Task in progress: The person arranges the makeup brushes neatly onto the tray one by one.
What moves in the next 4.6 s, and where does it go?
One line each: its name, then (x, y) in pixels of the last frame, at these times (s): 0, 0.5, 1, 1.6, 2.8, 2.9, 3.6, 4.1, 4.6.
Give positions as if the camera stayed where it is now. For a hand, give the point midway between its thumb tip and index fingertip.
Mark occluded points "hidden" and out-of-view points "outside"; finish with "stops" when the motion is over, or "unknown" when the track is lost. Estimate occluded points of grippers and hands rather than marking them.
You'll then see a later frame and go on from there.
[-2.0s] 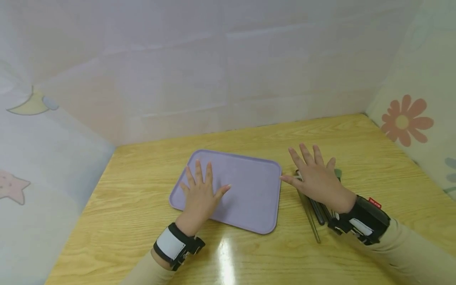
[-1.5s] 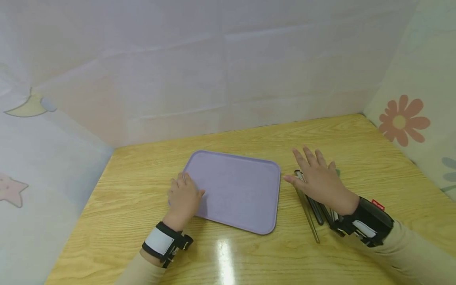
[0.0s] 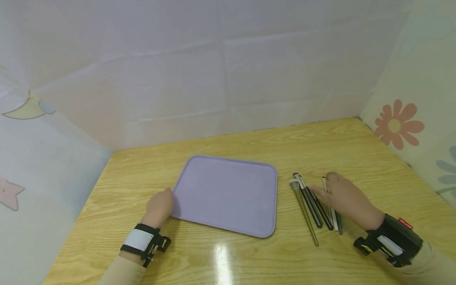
green makeup brush: (338, 203) (338, 203) (338, 203) (338, 203) (336, 203) (336, 203) (340, 200) (333, 194) (322, 189)
left hand: (171, 199) (168, 205) (168, 212) (169, 219) unknown
right hand: (324, 188) (329, 192) (334, 193) (337, 196) (340, 194) (340, 193) (342, 190) (336, 181) (324, 177)

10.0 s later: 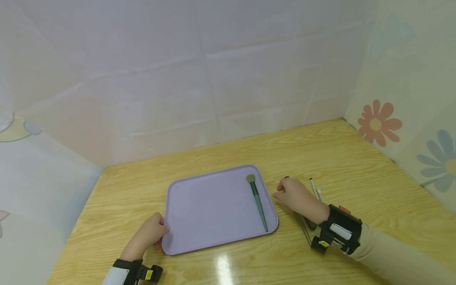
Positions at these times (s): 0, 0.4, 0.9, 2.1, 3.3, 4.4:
olive-gold makeup brush: (299, 217) (299, 217) (299, 215) (295, 215) (288, 211) hidden
right hand: (281, 195) (291, 201) (299, 207) (295, 207) (286, 204) unknown

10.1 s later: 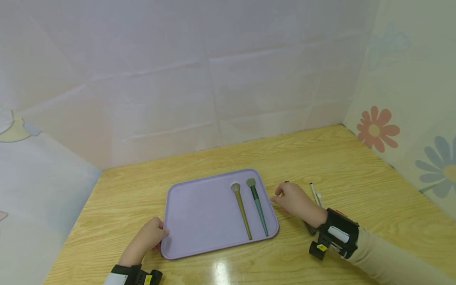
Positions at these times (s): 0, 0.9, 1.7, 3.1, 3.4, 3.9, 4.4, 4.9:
black makeup brush with silver ferrule: (299, 204) (299, 204) (300, 207) (298, 209) (297, 209) (295, 205) (290, 201) (285, 200)
right hand: (279, 199) (292, 202) (298, 202) (300, 207) (300, 205) (299, 200) (293, 197) (289, 193)

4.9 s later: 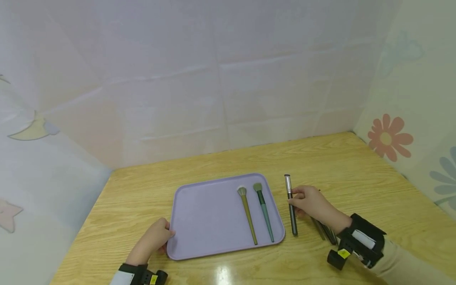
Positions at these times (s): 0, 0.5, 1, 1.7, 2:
black makeup brush with silver ferrule: (291, 205) (284, 204) (277, 204) (269, 207) hidden
right hand: (296, 199) (288, 198) (280, 199) (272, 201) unknown

